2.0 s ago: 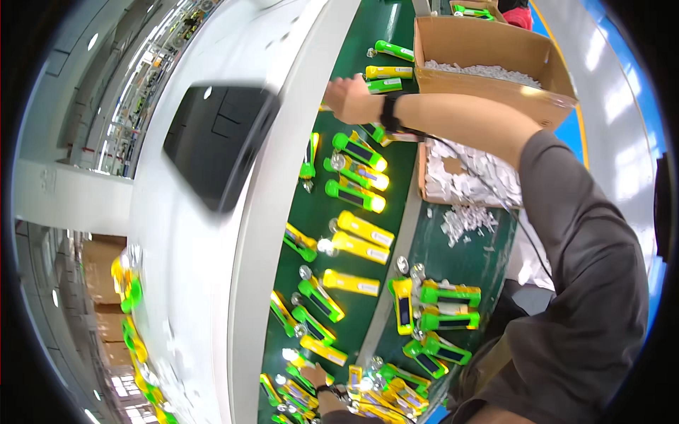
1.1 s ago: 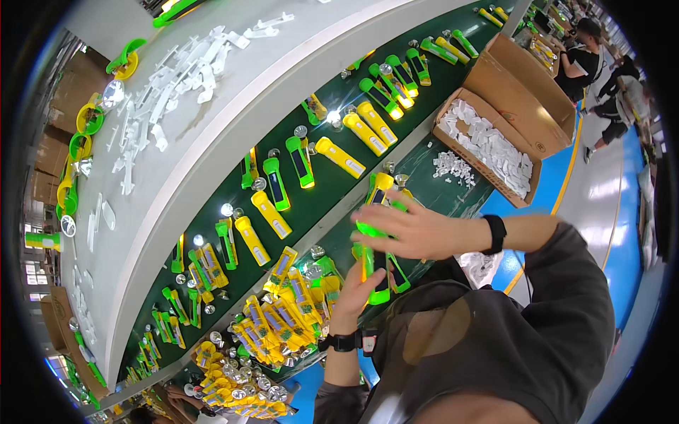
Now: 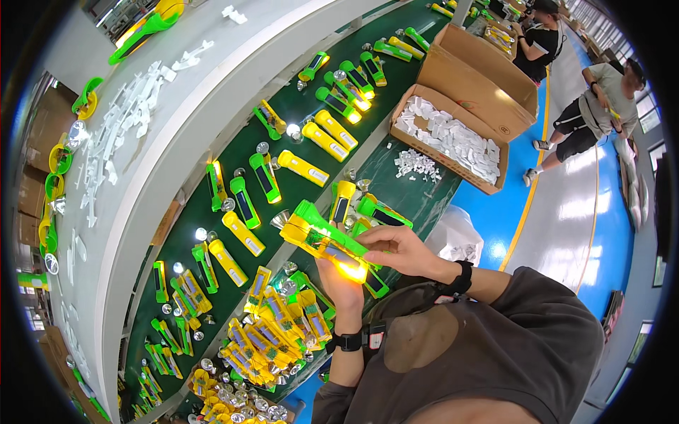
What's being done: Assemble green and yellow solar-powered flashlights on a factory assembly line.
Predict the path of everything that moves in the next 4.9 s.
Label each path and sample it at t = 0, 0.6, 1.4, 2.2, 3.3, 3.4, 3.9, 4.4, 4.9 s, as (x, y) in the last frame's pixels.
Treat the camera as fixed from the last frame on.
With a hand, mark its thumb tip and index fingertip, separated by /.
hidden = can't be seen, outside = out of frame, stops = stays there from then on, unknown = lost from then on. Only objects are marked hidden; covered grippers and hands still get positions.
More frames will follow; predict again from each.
green and yellow flashlight: (327, 241) (334, 243) (345, 279) (342, 270) (356, 242) (366, 222) (339, 230) (336, 225) (337, 231)
white plastic cover piece: hidden hidden hidden hidden hidden hidden (353, 233) (342, 236) (332, 235)
left hand: (317, 259)/(323, 229) (329, 261)/(326, 232) (352, 277)/(347, 258) (346, 277)/(340, 259) (372, 237)/(375, 230) (378, 236)/(364, 223) (366, 237)/(344, 228) (368, 236)/(341, 228) (345, 239)/(344, 227)
right hand: (368, 255)/(358, 242) (375, 262)/(367, 246) (396, 186)/(397, 175) (420, 142)/(419, 140) (368, 245)/(362, 237) (389, 238)/(384, 233) (359, 231)/(359, 225) (349, 236)/(350, 231) (368, 242)/(363, 220)

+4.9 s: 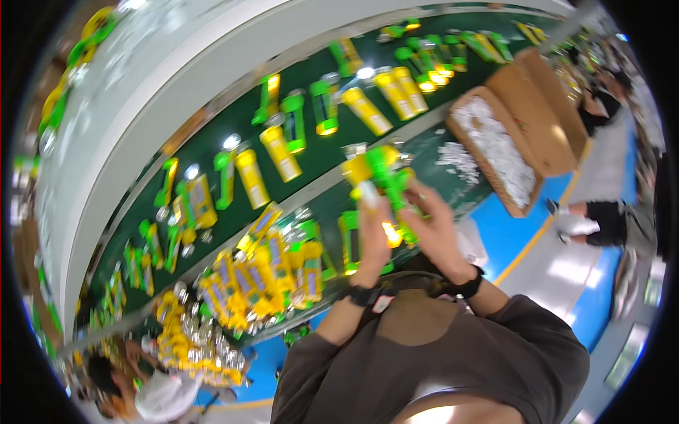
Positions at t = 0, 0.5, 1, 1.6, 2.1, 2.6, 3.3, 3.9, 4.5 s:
green and yellow flashlight: (377, 191) (374, 194) (375, 196) (376, 221) (391, 221) (389, 242) (367, 259) (357, 245) (344, 217)
white plastic cover piece: (368, 194) (364, 196) (365, 198) (372, 234) (382, 235) (384, 251) (375, 257) hidden hidden
left hand: (381, 202)/(382, 190) (367, 199)/(385, 182) (370, 202)/(384, 184) (403, 235)/(384, 205) (387, 235)/(377, 205) (407, 265)/(395, 231) (371, 262)/(374, 249) (369, 241)/(359, 220) (369, 230)/(344, 217)
right hand: (404, 213)/(407, 189) (395, 221)/(397, 195) (396, 223)/(400, 195) (412, 231)/(415, 196) (407, 229)/(406, 206) (418, 222)/(410, 205) (444, 172)/(451, 163) (455, 164)/(455, 157) (402, 189)/(399, 187)

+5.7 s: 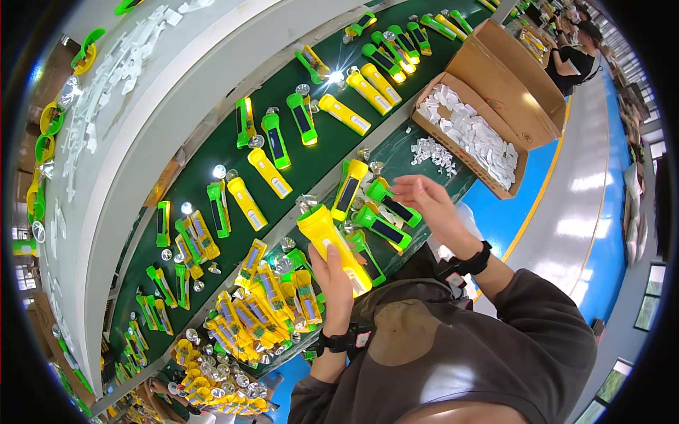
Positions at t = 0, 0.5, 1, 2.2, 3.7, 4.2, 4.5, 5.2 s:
green and yellow flashlight: (333, 248) (292, 248) hidden (203, 209) (224, 187) stops
green and yellow flashlight: (419, 38) (419, 38) hidden (398, 184) hidden (406, 186) stops
green and yellow flashlight: (403, 45) (403, 45) (403, 45) (403, 45) (389, 167) (417, 171) (423, 181) (423, 181)
left hand: (327, 245)/(330, 233) (307, 244)/(282, 235) (288, 199)/(264, 201) (212, 210)/(197, 203) (340, 276)/(325, 270) (337, 287)/(325, 281) (339, 264)/(328, 257) (365, 247)/(354, 234)
right hand: (415, 181)/(396, 184) (432, 73)/(438, 73) (428, 41)/(435, 44) (407, 205)/(417, 177) (395, 182)/(400, 152) (420, 188)/(428, 164) (419, 126)/(434, 93) (391, 56)/(399, 53)

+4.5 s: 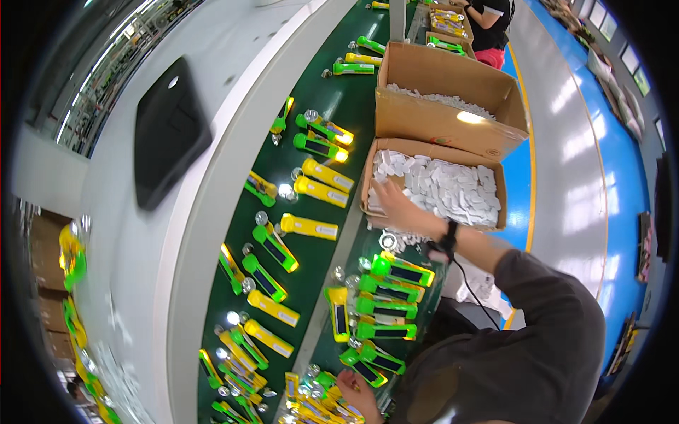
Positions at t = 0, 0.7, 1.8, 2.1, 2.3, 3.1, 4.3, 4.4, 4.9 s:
green and yellow flashlight: (325, 128) (309, 129) (390, 136) (366, 310) (369, 330) (383, 292) (397, 280) stops
green and yellow flashlight: (320, 147) (320, 147) (320, 147) (320, 147) (320, 147) (320, 147) (355, 136) (349, 139) (351, 133)
left hand: (359, 376)/(348, 373) (374, 357)/(359, 351) (382, 378)/(370, 374) (373, 363)/(365, 352) (369, 330)/(366, 318) (388, 297)/(380, 294) (311, 315)/(435, 278) (297, 283)/(416, 243) (305, 281)/(398, 233)
right hand: (374, 221)/(372, 178) (318, 140)/(324, 130) (369, 140)/(365, 125) (388, 308)/(383, 290) (388, 336)/(385, 318) (390, 300)/(389, 289) (350, 142)/(336, 122) (349, 151)/(329, 129) (349, 140)/(338, 137)

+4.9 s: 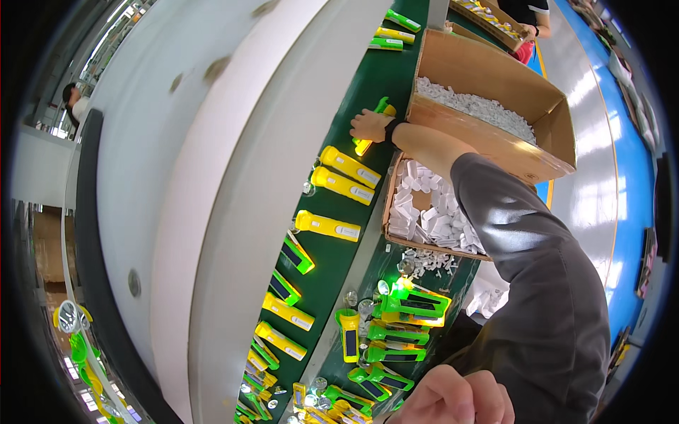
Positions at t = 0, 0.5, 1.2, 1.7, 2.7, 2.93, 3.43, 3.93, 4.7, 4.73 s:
green and yellow flashlight: (373, 127) (339, 232) (355, 381) (380, 346) hidden hidden hidden hidden hidden hidden
green and yellow flashlight: (293, 101) (293, 101) (293, 101) (293, 101) hidden hidden hidden (402, 292) (417, 294) (413, 306)
green and yellow flashlight: (269, 182) (269, 182) (269, 182) (269, 182) hidden hidden hidden (289, 283) (355, 390) (354, 396)
left hand: outside/(462, 408) (343, 387)/(346, 369) (347, 387)/(356, 377) (377, 351)/(377, 341) (318, 326)/(302, 331) (296, 315)/(281, 320) (285, 142)/(268, 154) (304, 291)/(271, 273) (371, 382)/(368, 373) (369, 385)/(366, 377)
right hand: (370, 135)/(357, 131) (356, 260)/(343, 264) (395, 395)/(378, 391) (418, 356)/(410, 345) (291, 87)/(283, 83) (269, 92)/(263, 88) (331, 150)/(342, 131) (417, 311)/(426, 289) (398, 323)/(405, 304) (395, 329)/(400, 312)

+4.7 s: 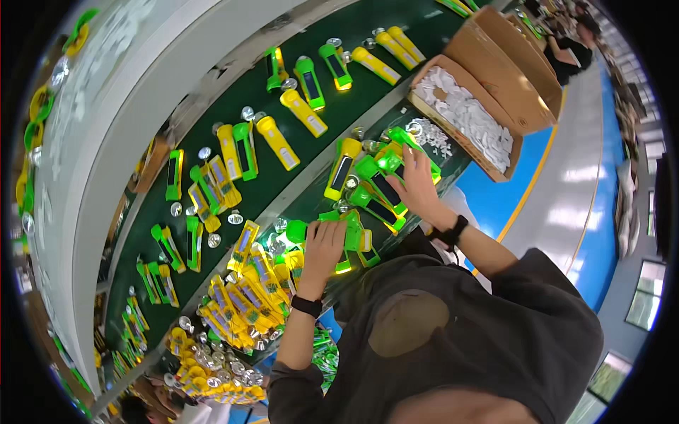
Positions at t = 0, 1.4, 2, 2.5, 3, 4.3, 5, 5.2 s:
green and yellow flashlight: (327, 233) (363, 216) hidden hidden hidden (363, 224) hidden hidden
green and yellow flashlight: (335, 66) (335, 66) (328, 71) (333, 68) (371, 72) (307, 236) (360, 199) (369, 219)
left hand: (339, 238)/(342, 222) (316, 172)/(307, 164) (326, 88)/(308, 87) (332, 91)/(313, 90) (354, 114)/(333, 108) (326, 248)/(299, 251) (360, 246)/(347, 232) (350, 245)/(355, 222)
right hand: (389, 175)/(404, 151) (377, 238)/(381, 233) (427, 183)/(426, 180) (456, 174)/(455, 174) (463, 170)/(464, 168) (438, 159)/(441, 153) (372, 242)/(363, 209) (386, 254)/(368, 223)

